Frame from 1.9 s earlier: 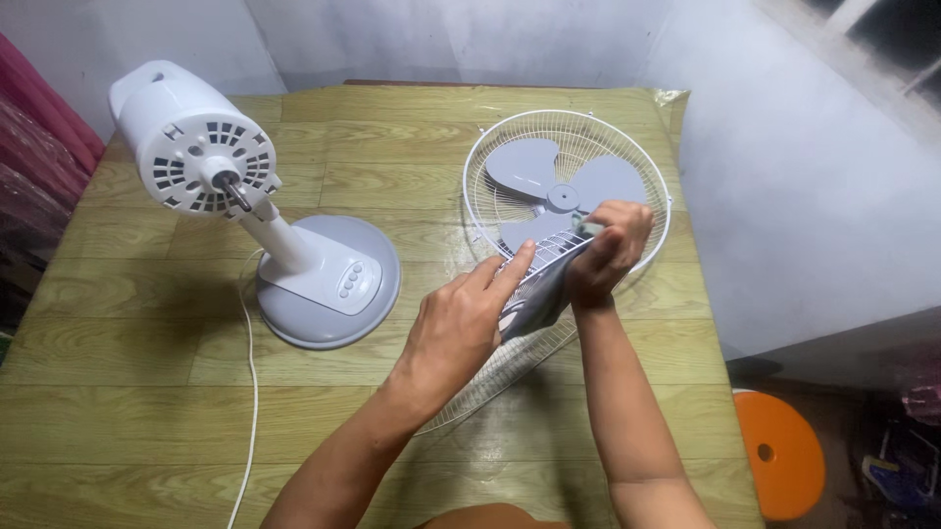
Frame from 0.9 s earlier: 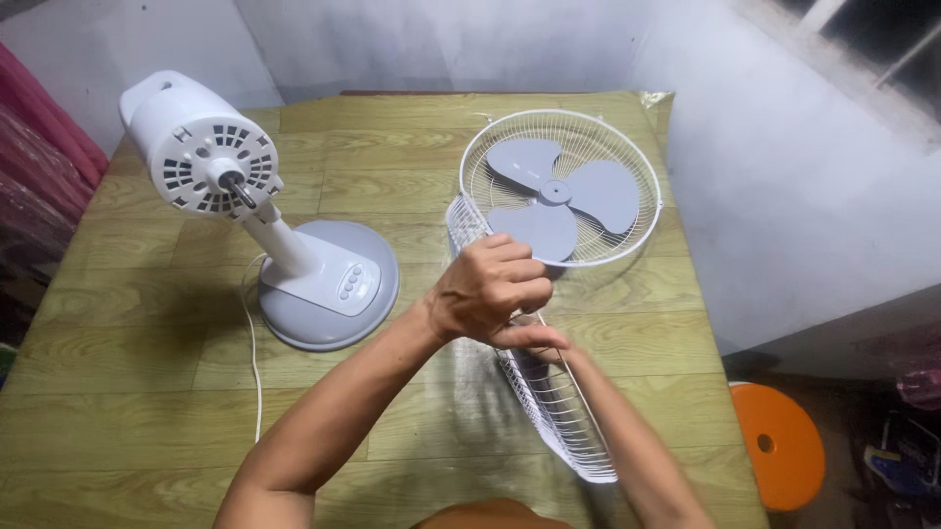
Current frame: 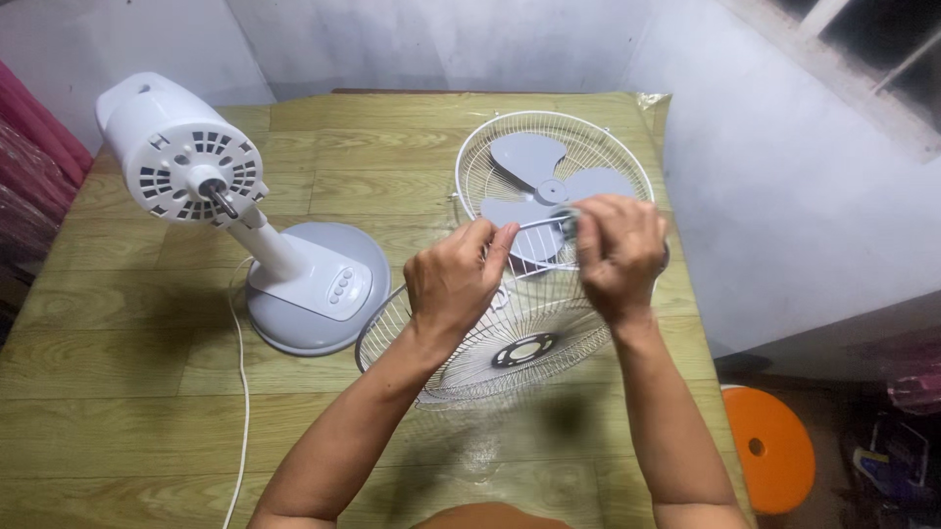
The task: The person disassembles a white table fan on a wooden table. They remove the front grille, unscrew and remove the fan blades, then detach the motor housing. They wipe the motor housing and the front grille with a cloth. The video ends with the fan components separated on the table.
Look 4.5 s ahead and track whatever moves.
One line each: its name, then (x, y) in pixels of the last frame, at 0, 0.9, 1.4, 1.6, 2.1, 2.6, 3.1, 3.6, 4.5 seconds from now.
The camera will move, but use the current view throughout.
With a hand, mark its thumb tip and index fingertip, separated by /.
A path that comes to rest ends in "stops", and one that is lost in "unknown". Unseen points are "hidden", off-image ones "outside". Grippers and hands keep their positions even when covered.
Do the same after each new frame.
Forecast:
white wire front fan grille: (512, 316) (494, 313) (484, 325) (479, 334) (519, 288) (495, 236) (507, 208) (525, 324) (503, 302)
gray-green cleaning cloth: (570, 225) (619, 213) (530, 258) (550, 296) (538, 277) (506, 341) (621, 319) (510, 253) (524, 267)
left hand: (517, 232)/(488, 251) (483, 233)/(453, 251) (494, 264)/(458, 257) (464, 271)/(456, 252) (394, 249)/(427, 256) (356, 260)/(389, 254) (326, 286)/(363, 288) (482, 315)/(494, 325) (483, 227)/(472, 196)
right hand: (582, 217)/(578, 210) (621, 219)/(624, 219) (525, 290)/(538, 256) (546, 297)/(553, 286) (537, 307)/(542, 280) (476, 374)/(475, 356) (662, 256)/(649, 246) (521, 281)/(510, 277) (536, 241)/(532, 221)

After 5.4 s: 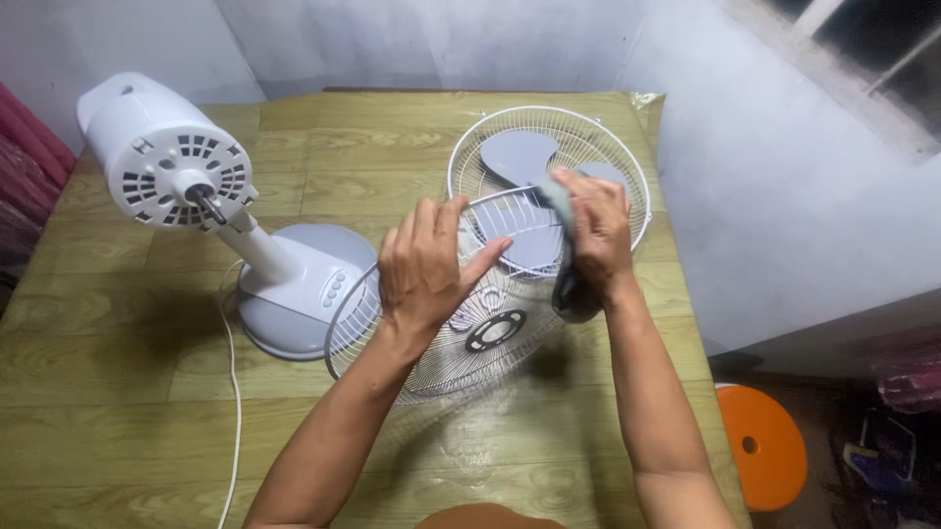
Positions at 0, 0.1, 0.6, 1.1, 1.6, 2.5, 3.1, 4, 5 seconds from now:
white wire front fan grille: (473, 301) (468, 298) (480, 319) (473, 336) (473, 321) (458, 342) (496, 279) (498, 316) (500, 253)
gray-green cleaning cloth: (566, 250) (580, 262) (618, 288) (564, 233) (625, 241) (520, 286) (553, 239) (650, 172) (484, 349)
left hand: (507, 246)/(458, 203) (493, 246)/(443, 206) (480, 282)/(431, 259) (488, 285)/(447, 275) (473, 269)/(432, 269) (374, 259)/(399, 271) (345, 246)/(376, 248) (398, 291)/(421, 306) (368, 241)/(397, 237)
right hand: (569, 204)/(555, 180) (601, 220)/(586, 197) (641, 233)/(610, 246) (579, 192)/(569, 224) (666, 212)/(629, 216) (527, 287)/(524, 278) (566, 226)/(561, 219) (667, 141)/(653, 141) (516, 383)/(506, 354)

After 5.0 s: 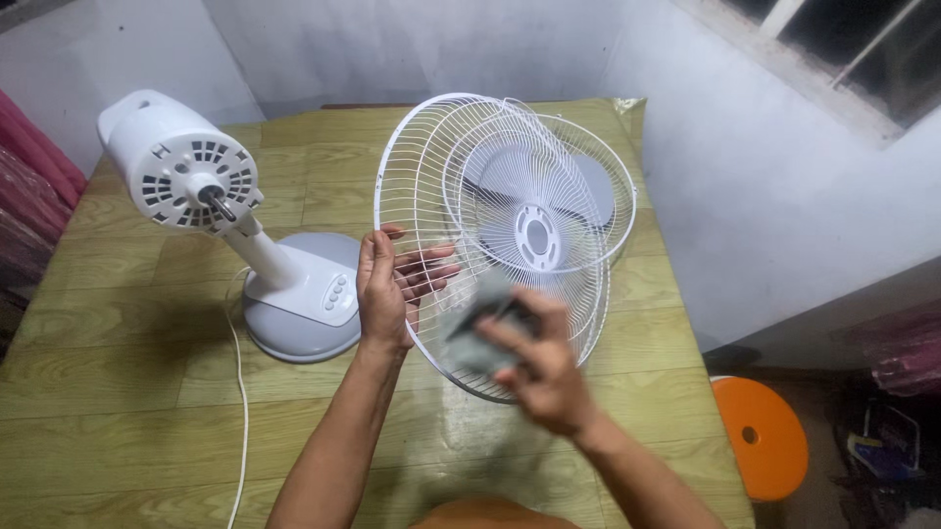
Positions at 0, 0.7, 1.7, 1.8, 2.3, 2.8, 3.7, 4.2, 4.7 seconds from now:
white wire front fan grille: (497, 242) (520, 185) (488, 294) (498, 302) (507, 325) (516, 341) (523, 315) (467, 303) (413, 276)
gray-green cleaning cloth: (485, 331) (630, 281) (531, 245) (506, 238) (601, 251) (525, 279) (540, 234) (462, 237) (496, 306)
left hand: (375, 233)/(401, 230) (297, 226)/(352, 235) (432, 268)/(431, 229) (443, 279)/(447, 241) (444, 326)/(486, 278) (495, 298)/(513, 230) (448, 316)/(470, 256) (377, 312)/(373, 271) (305, 300)/(299, 259)
right hand: (516, 360)/(506, 336) (705, 231)/(641, 224) (570, 225)/(546, 243) (503, 267)/(495, 269) (651, 218)/(627, 222) (546, 259)/(545, 267) (577, 195)/(566, 200) (455, 267)/(462, 241) (484, 310)/(490, 294)

